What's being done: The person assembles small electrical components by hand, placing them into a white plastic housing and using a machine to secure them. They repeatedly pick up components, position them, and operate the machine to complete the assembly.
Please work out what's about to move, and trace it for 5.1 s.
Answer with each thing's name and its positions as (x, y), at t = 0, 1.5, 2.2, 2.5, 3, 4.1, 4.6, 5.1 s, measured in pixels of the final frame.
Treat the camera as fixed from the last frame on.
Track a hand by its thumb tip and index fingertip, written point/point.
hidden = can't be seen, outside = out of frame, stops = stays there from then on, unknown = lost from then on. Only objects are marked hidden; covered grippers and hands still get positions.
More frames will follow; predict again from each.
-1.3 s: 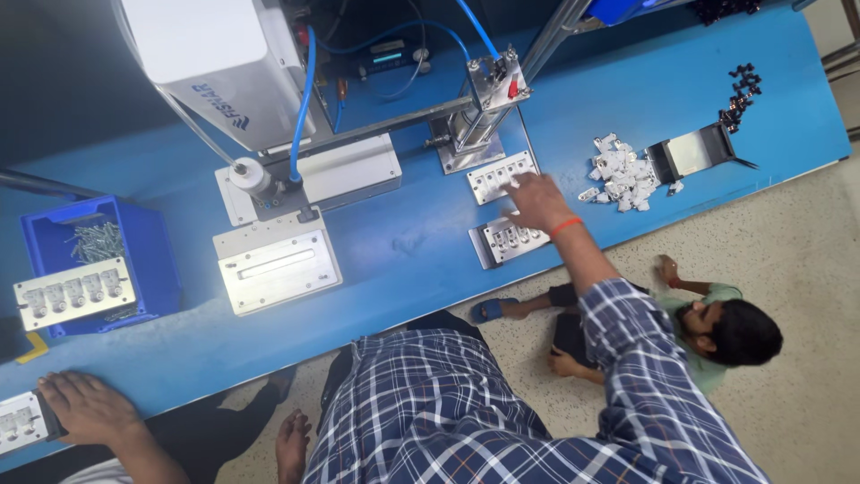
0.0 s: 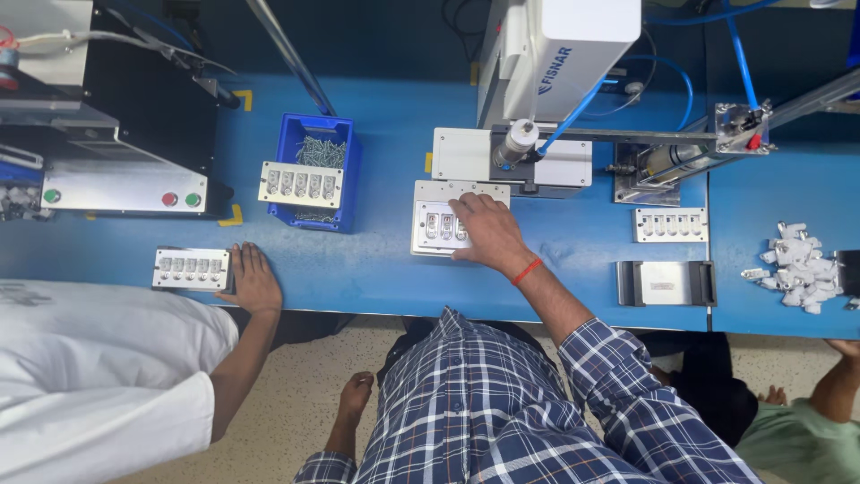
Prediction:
metal fixture plate with white housings: (457, 226) (474, 244) stops
handful of small screws: hidden hidden hidden hidden (307, 217) (423, 295) (489, 307) (516, 302)
left hand: (376, 366)/(376, 364) (362, 282)/(367, 288) (327, 203)/(309, 186) (325, 208)/(314, 193) (299, 200)/(306, 194) (418, 294)/(431, 290) (489, 304)/(495, 300) (521, 305)/(520, 297)
right hand: (457, 259)/(455, 203) (523, 313)/(540, 277) (510, 317)/(525, 272) (506, 319)/(521, 273) (501, 323)/(516, 275) (508, 321)/(522, 274) (510, 313)/(504, 304) (532, 310)/(525, 305)

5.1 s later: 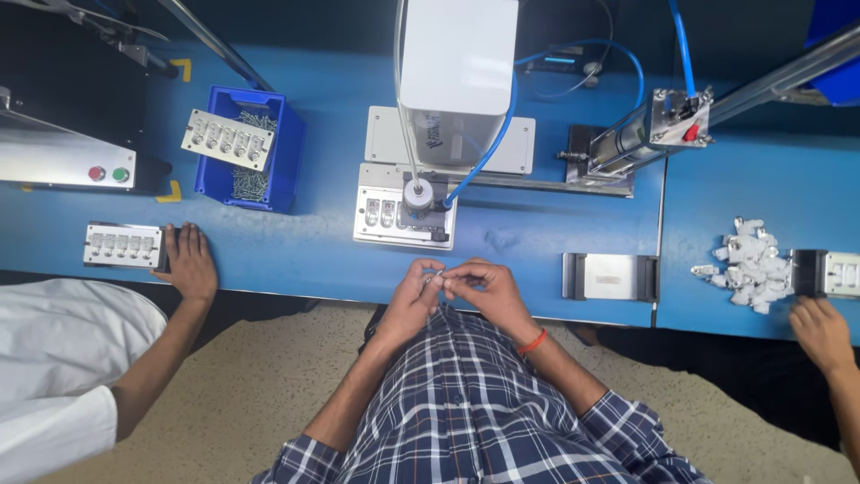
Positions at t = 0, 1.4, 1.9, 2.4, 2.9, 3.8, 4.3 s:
handful of small screws: (435, 274) (366, 268) (391, 269) (374, 271) (379, 267) (389, 266) (397, 267)
left hand: (440, 277)/(442, 270) (379, 267)/(383, 264) (399, 265)/(401, 265) (397, 269)/(400, 265) (389, 269)/(397, 261) (398, 267)/(403, 263) (408, 267)/(414, 265)
right hand: (449, 284)/(444, 278) (449, 219)/(457, 213) (399, 280)/(403, 270) (456, 222)/(459, 217) (451, 217)/(452, 212) (400, 279)/(402, 268) (451, 228)/(453, 220)

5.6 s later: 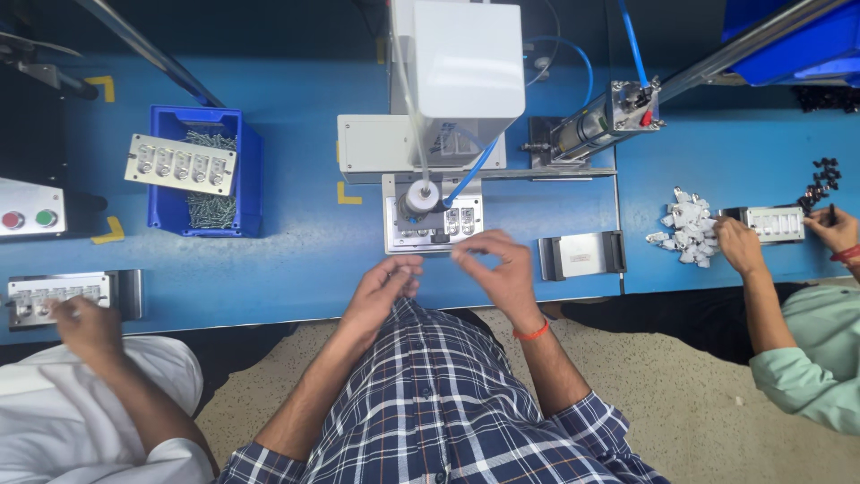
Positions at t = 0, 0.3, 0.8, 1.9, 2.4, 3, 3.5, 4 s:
handful of small screws: (399, 273) (370, 286) (328, 299) (305, 288) (303, 288) (307, 283) hidden hidden
left hand: (408, 273)/(421, 265) (377, 283)/(387, 264) (334, 296)/(337, 268) (303, 285)/(303, 252) (303, 286)/(302, 252) (307, 279)/(313, 242) (305, 282)/(309, 263) (301, 285)/(311, 269)
right hand: (454, 257)/(454, 251) (444, 229)/(446, 222) (362, 222)/(361, 214) (364, 216)/(362, 206) (362, 218)/(362, 210) (322, 292)/(315, 280) (345, 219)/(343, 213) (350, 217)/(348, 210)

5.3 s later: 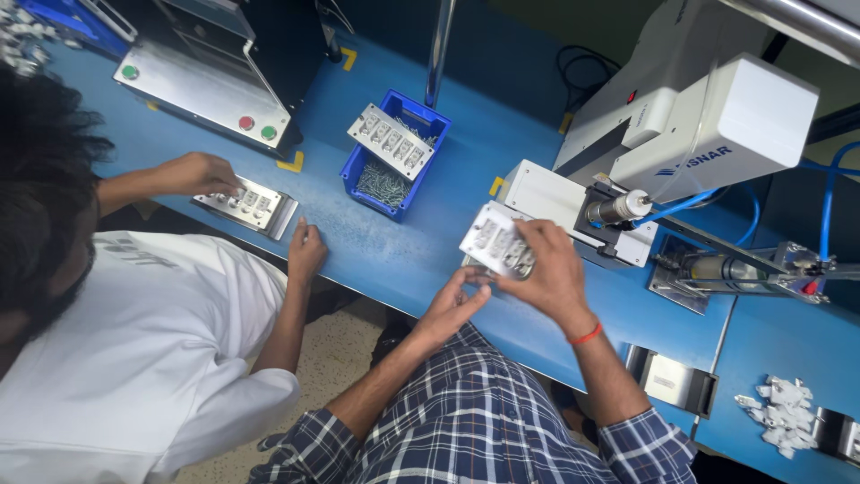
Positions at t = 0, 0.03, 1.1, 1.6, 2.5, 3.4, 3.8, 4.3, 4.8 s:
metal fixture plate with white housings: (504, 246) (493, 247) (374, 175) (380, 165) (390, 152) stops
handful of small screws: hidden hidden hidden hidden hidden (379, 184) (375, 188) (375, 189) (379, 216)
left hand: (484, 289)/(482, 273) (481, 284)/(480, 268) (365, 167)/(376, 177) (370, 156)/(380, 162) (372, 159)/(382, 151) (386, 178)/(383, 168) (375, 177)/(378, 165) (378, 190)/(380, 166) (371, 190)/(381, 195)
right hand: (499, 278)/(517, 226) (490, 279)/(508, 226) (499, 330)/(501, 303) (499, 331)/(501, 307) (516, 335)/(518, 347) stops

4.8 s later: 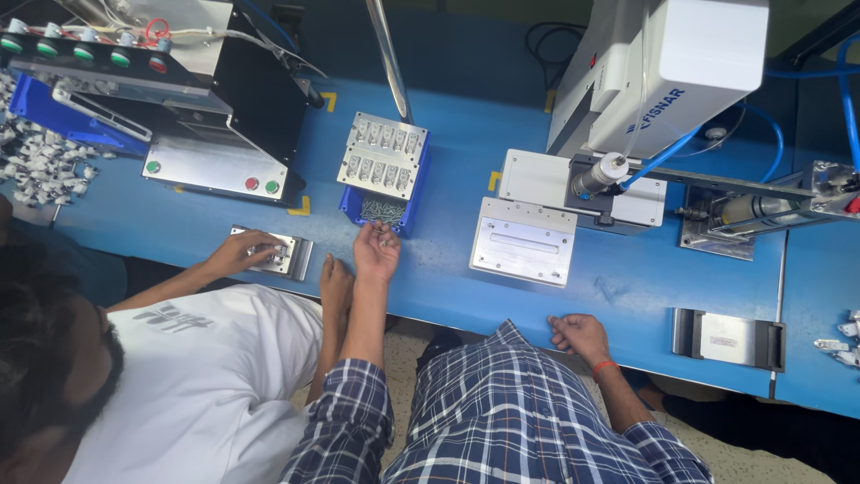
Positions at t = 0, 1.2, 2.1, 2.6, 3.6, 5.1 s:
metal fixture plate with white housings: hidden (771, 354) (756, 339) (696, 302) (546, 246) (547, 251)
handful of small screws: (380, 235) hidden hidden hidden hidden (454, 352)
left hand: (368, 213)/(378, 216) (453, 287)/(438, 301) (479, 302)/(477, 316) (490, 301)/(491, 310) (489, 276)/(493, 288) (452, 332)/(457, 331)
right hand: (549, 317)/(553, 333) (550, 307)/(548, 326) (723, 365)/(716, 311) (657, 324)/(656, 275) (563, 267)/(580, 235) (505, 310)/(490, 286)

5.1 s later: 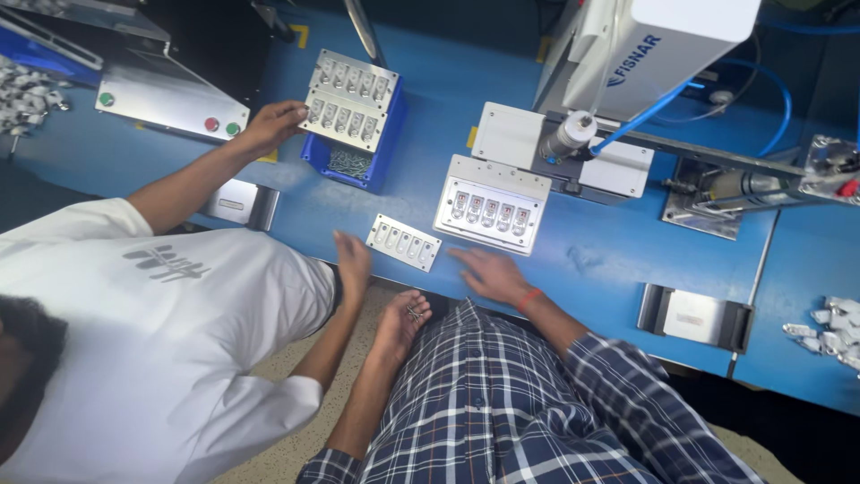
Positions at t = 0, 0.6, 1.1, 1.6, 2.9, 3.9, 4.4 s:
metal five-slot fixture plate: (403, 242) (471, 257) (704, 261) outside stops
handful of small screws: (411, 313) (417, 299) (452, 297) (496, 295) (492, 283) (487, 277) (485, 277)
left hand: (410, 294)/(417, 293) (417, 284)/(425, 274) (440, 280)/(449, 279) (499, 297)/(507, 305) (497, 287)/(512, 263) (495, 283)/(499, 273) (498, 286)/(503, 273)
right hand: (465, 276)/(453, 250) (482, 271)/(486, 244) (683, 267)/(699, 268) (509, 305)/(505, 287) (499, 298)/(503, 286) (507, 291)/(513, 284) (535, 292)/(527, 285)

